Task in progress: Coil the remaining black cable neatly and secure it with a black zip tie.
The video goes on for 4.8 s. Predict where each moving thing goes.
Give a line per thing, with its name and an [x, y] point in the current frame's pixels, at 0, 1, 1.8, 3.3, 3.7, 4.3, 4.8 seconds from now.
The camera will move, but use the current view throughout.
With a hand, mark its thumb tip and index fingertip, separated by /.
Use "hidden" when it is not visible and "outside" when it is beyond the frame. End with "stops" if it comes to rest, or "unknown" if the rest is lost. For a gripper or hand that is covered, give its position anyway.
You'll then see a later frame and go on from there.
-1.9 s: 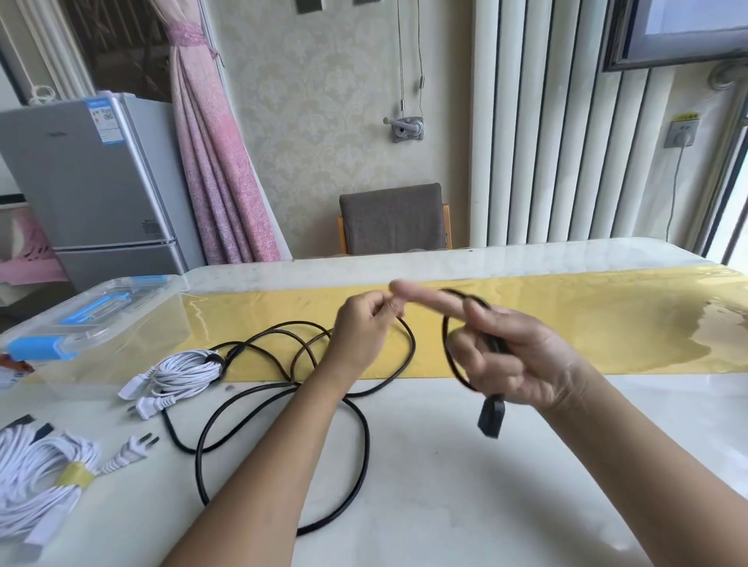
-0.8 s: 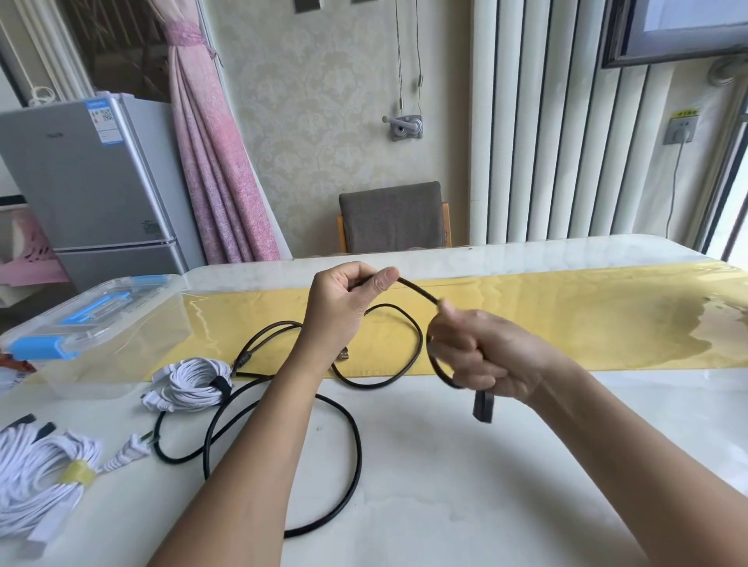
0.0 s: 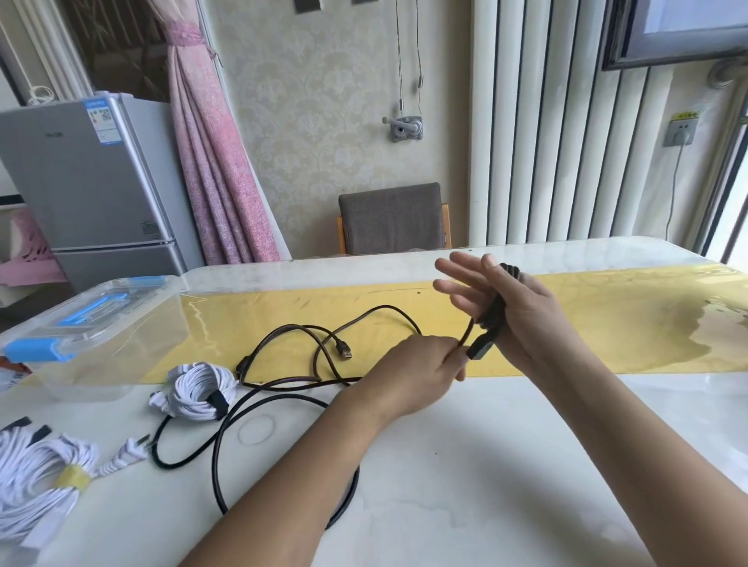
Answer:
black USB extension cable: [491, 316] [449, 323] [378, 304] [452, 275] [486, 318] [548, 260] [488, 299]
small white cable coil with black strap: [199, 390] [199, 390] [239, 401] [192, 370] stops
left hand: [471, 346]/[459, 375] [362, 281]/[382, 324] [238, 387]/[230, 376] [408, 262]/[411, 289] [459, 310]/[455, 341] [490, 363]/[471, 389] [439, 297]/[416, 311]
right hand: [482, 260]/[453, 258] [494, 251]/[485, 306] [404, 340]/[440, 373] [460, 294]/[492, 327] [505, 255]/[476, 248] [516, 248]/[491, 250] [464, 285]/[461, 333]

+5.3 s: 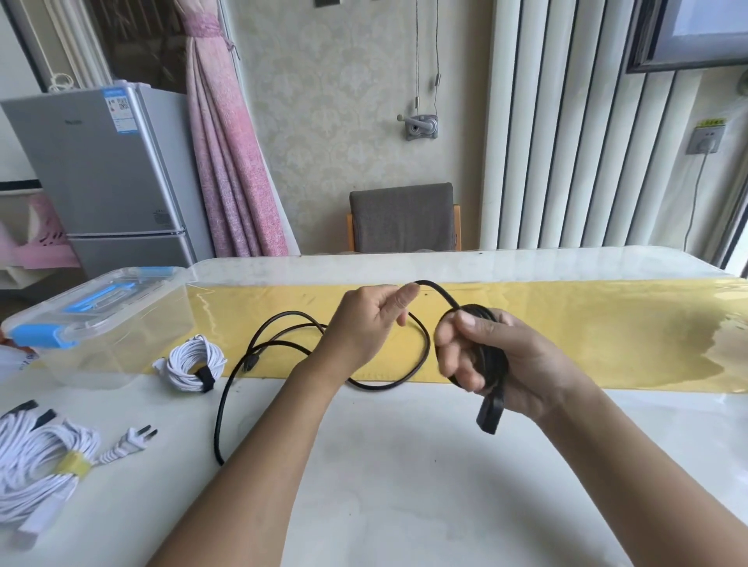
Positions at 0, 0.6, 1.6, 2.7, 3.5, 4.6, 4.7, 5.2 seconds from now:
black USB extension cable: [485, 351] [558, 292] [472, 341] [556, 292] [502, 309] [513, 296] [520, 292] [548, 277]
left hand: [415, 284]/[397, 326] [467, 346]/[457, 385] [422, 297]/[382, 314] [467, 351]/[424, 368] [471, 310]/[432, 315] [469, 322]/[448, 363] [482, 331]/[463, 367] [503, 348]/[470, 363]
right hand: [457, 319]/[436, 346] [553, 245]/[523, 238] [445, 339]/[457, 388] [543, 245]/[514, 258] [472, 287]/[470, 352] [540, 234]/[525, 253] [558, 235]/[530, 251] [509, 288]/[512, 301]

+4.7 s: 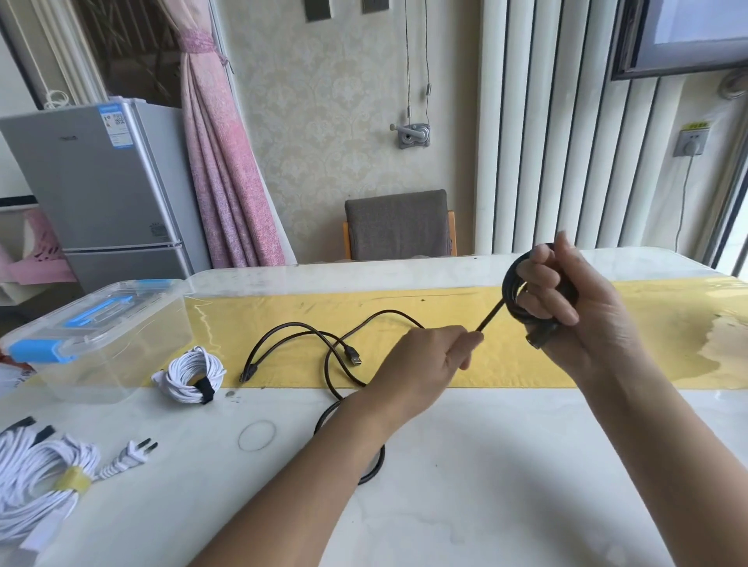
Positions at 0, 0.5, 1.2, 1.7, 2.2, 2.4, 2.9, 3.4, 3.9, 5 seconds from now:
black USB extension cable: [514, 295] [540, 280] [418, 379] [433, 338] [547, 274] [547, 267] [473, 325] [438, 368] [515, 311] [460, 347]
left hand: [478, 335]/[461, 370] [499, 350]/[467, 366] [368, 264]/[354, 310] [383, 290]/[364, 337] [488, 356]/[460, 377] [499, 375]/[470, 386] [386, 269]/[367, 313] [352, 278]/[336, 318] [429, 324]/[405, 363] [396, 299]/[379, 315]
right hand: [549, 239]/[522, 255] [503, 291]/[507, 303] [393, 395]/[419, 437] [459, 291]/[449, 317] [508, 259]/[496, 246] [515, 285]/[497, 273] [443, 308]/[451, 363] [421, 377]/[427, 410] [515, 255]/[509, 262] [432, 371]/[447, 398]

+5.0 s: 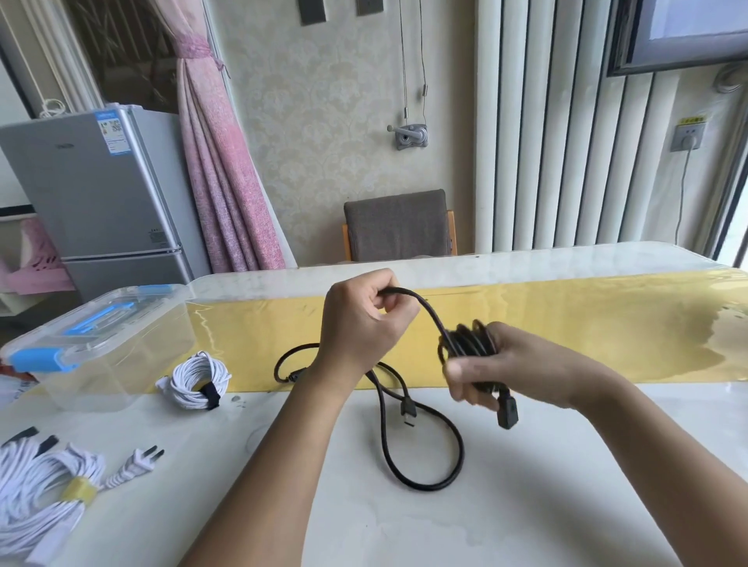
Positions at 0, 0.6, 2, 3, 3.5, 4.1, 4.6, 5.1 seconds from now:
black USB extension cable: [471, 345] [468, 349] [509, 308] [485, 343] [546, 284] [479, 334] [558, 285] [552, 285]
left hand: [404, 298]/[388, 314] [394, 313]/[368, 322] [444, 298]/[427, 300] [348, 312]/[379, 283] [295, 307]/[307, 264] [452, 339]/[465, 372] [484, 342]/[474, 371] [494, 343]/[467, 360]
right hand: [443, 370]/[459, 398] [482, 303]/[467, 319] [474, 309]/[503, 348] [492, 296]/[539, 323] [563, 238]/[580, 275] [490, 289]/[529, 327] [555, 251]/[565, 246] [510, 299]/[526, 322]

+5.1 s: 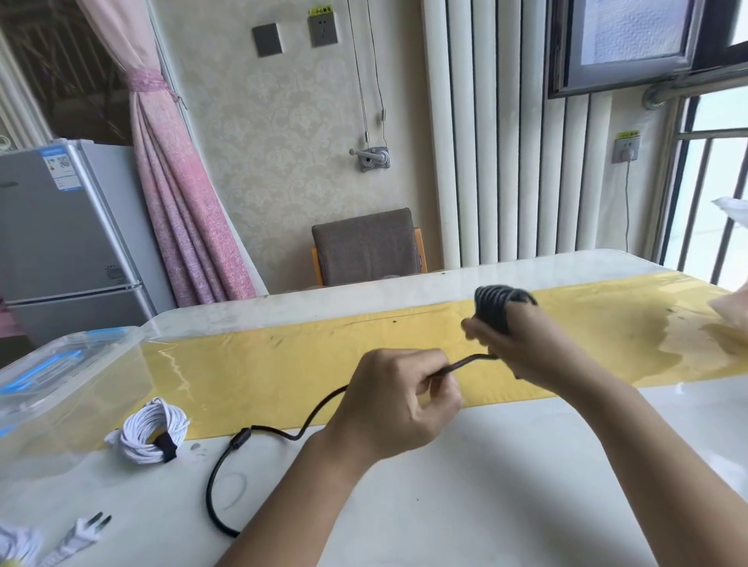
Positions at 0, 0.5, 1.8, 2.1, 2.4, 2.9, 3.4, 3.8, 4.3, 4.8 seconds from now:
black USB extension cable: [500, 306] [440, 363] [516, 311] [464, 318] [433, 376] [392, 392] [478, 322] [497, 295] [431, 392] [418, 383]
left hand: [448, 370]/[422, 391] [380, 310]/[345, 341] [459, 380]/[424, 418] [445, 375]/[420, 393] [399, 315]/[375, 361] [363, 313]/[346, 371] [417, 340]/[423, 375] [435, 355]/[430, 395] [400, 322]/[359, 363] [396, 315]/[378, 375]
right hand: [465, 320]/[482, 342] [407, 377]/[435, 408] [503, 273]/[494, 293] [435, 334]/[453, 358] [408, 334]/[421, 396] [399, 380]/[424, 406] [492, 262]/[485, 289] [455, 304]/[452, 305] [404, 364]/[411, 423] [427, 351]/[460, 379]

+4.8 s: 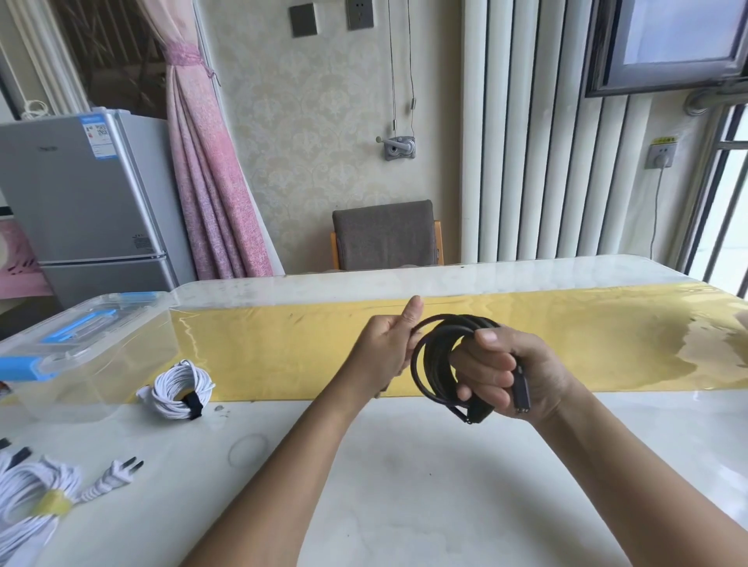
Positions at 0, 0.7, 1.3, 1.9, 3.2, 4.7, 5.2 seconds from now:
black USB extension cable: [444, 362] [474, 324] [434, 307] [405, 310] [442, 327] [353, 376] [231, 298]
left hand: [425, 298]/[404, 353] [479, 331]/[482, 348] [435, 311]/[445, 323] [402, 306]/[404, 327] [464, 325]/[453, 315] [396, 333]/[352, 343] [218, 269]/[234, 305]
right hand: [457, 331]/[488, 360] [501, 308]/[522, 339] [435, 307]/[443, 330] [412, 365]/[410, 323] [449, 303]/[448, 318] [366, 364]/[368, 356] [258, 301]/[251, 310]

